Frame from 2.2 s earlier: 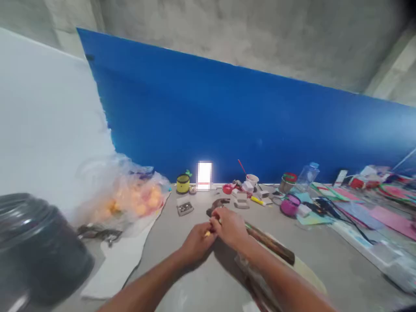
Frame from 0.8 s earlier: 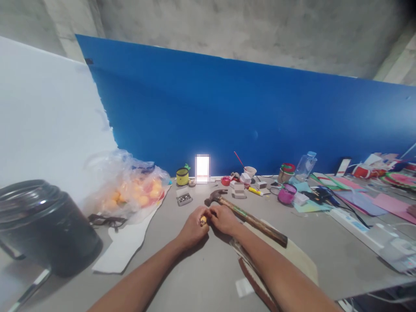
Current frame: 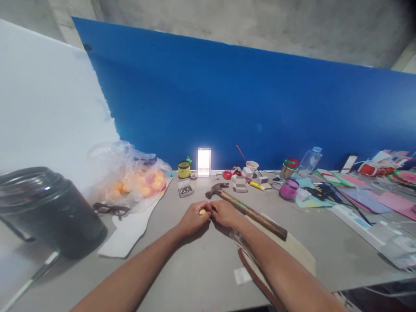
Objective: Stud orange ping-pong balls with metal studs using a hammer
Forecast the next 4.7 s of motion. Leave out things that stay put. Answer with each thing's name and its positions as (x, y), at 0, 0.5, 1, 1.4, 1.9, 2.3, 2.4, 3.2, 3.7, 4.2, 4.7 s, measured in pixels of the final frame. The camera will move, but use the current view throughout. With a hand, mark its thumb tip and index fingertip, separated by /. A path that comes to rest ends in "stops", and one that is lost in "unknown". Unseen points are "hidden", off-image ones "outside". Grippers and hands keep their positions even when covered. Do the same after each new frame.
left hand: (207, 215)/(210, 216) (206, 217)/(210, 217) (205, 216)/(210, 214) (205, 214)/(210, 213) (206, 214)/(212, 211) (206, 212)/(212, 205) (207, 212)/(212, 206) (206, 212)/(212, 210) (206, 211)/(213, 208) (207, 211)/(213, 208) (205, 208)/(208, 211)
right hand: (211, 211)/(210, 214) (211, 212)/(209, 214) (209, 195)/(209, 201) (186, 190)/(186, 187) stops

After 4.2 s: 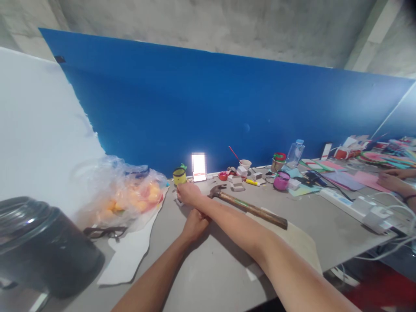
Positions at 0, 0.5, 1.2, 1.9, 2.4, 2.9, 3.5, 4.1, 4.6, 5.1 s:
orange ping-pong ball with metal studs: hidden (202, 214) (201, 214) (202, 213) (202, 214) (201, 208) (201, 202) (199, 205) (199, 206) (200, 210)
right hand: (178, 194)/(179, 192) (200, 195)/(200, 200) (208, 211)/(210, 213) (206, 209)/(210, 211) (207, 205)/(210, 208) (205, 201)/(209, 202) (209, 201)/(211, 201) (209, 201)/(210, 200) (209, 202)/(210, 202) (208, 204)/(210, 203)

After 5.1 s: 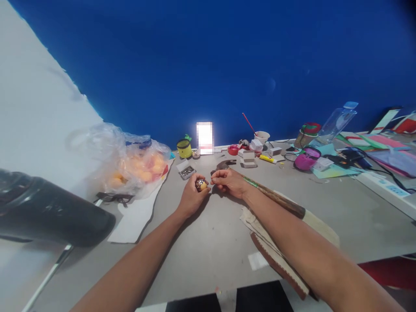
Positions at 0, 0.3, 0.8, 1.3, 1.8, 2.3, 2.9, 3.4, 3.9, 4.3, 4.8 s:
left hand: (209, 188)/(204, 180) (210, 187)/(208, 183) (210, 188)/(207, 182) (211, 190)/(208, 186) (211, 190)/(208, 187) (210, 190)/(208, 188) (210, 191)/(207, 189) stops
right hand: (210, 181)/(213, 179) (206, 187)/(208, 186) (206, 188)/(208, 186) (205, 188)/(210, 187) (205, 187)/(209, 188) (204, 189)/(208, 189) stops

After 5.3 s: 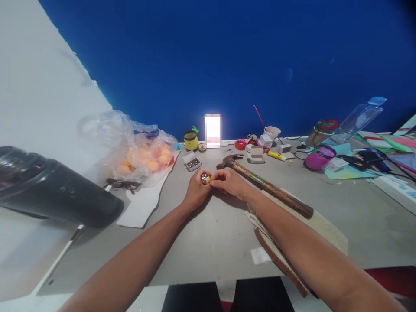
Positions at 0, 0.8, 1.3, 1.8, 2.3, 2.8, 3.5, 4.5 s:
right hand: (209, 185)/(211, 184) (211, 183)/(211, 180) (212, 183)/(211, 178) (212, 182)/(213, 179) (214, 185)/(213, 181) (214, 182)/(217, 179) (212, 186)/(216, 181) (222, 169)/(225, 170)

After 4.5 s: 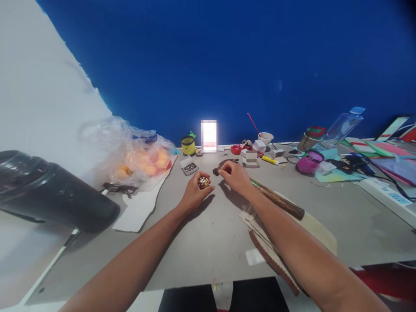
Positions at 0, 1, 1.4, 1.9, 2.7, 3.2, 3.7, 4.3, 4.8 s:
orange ping-pong ball with metal studs: (203, 182) (194, 177) (195, 178) (195, 179) (196, 179) (201, 187) stops
claw hammer with wooden handle: (259, 187) (248, 175) (244, 171) (242, 172) (258, 183) stops
left hand: (212, 186)/(209, 179) (204, 180)/(201, 173) (204, 180)/(201, 179) (203, 179)/(199, 180) (204, 179)/(203, 183) (209, 189)/(207, 191) (208, 186)/(208, 188) (208, 186)/(209, 187) (208, 186)/(210, 186)
right hand: (218, 173)/(221, 174) (221, 167)/(221, 159) (217, 169)/(214, 164) (216, 170)/(210, 163) (229, 171)/(228, 170) (218, 170)/(218, 172) (187, 166)/(186, 163) stops

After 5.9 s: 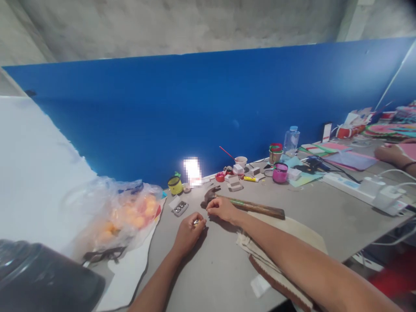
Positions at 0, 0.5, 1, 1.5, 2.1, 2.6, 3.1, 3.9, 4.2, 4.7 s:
orange ping-pong ball with metal studs: (196, 223) (191, 215) (195, 214) (195, 218) (199, 220) stops
left hand: (205, 219)/(203, 227) (199, 218)/(194, 207) (203, 216)/(198, 208) (205, 218)/(200, 212) (207, 221)/(206, 217) stops
right hand: (207, 212)/(207, 211) (209, 215)/(208, 215) (207, 213)/(208, 210) (203, 218)/(206, 215) (202, 222)/(206, 220) (202, 223)/(206, 222) (201, 224)/(206, 223) (200, 225)/(205, 222) (200, 223)/(205, 221) (200, 220)/(205, 221)

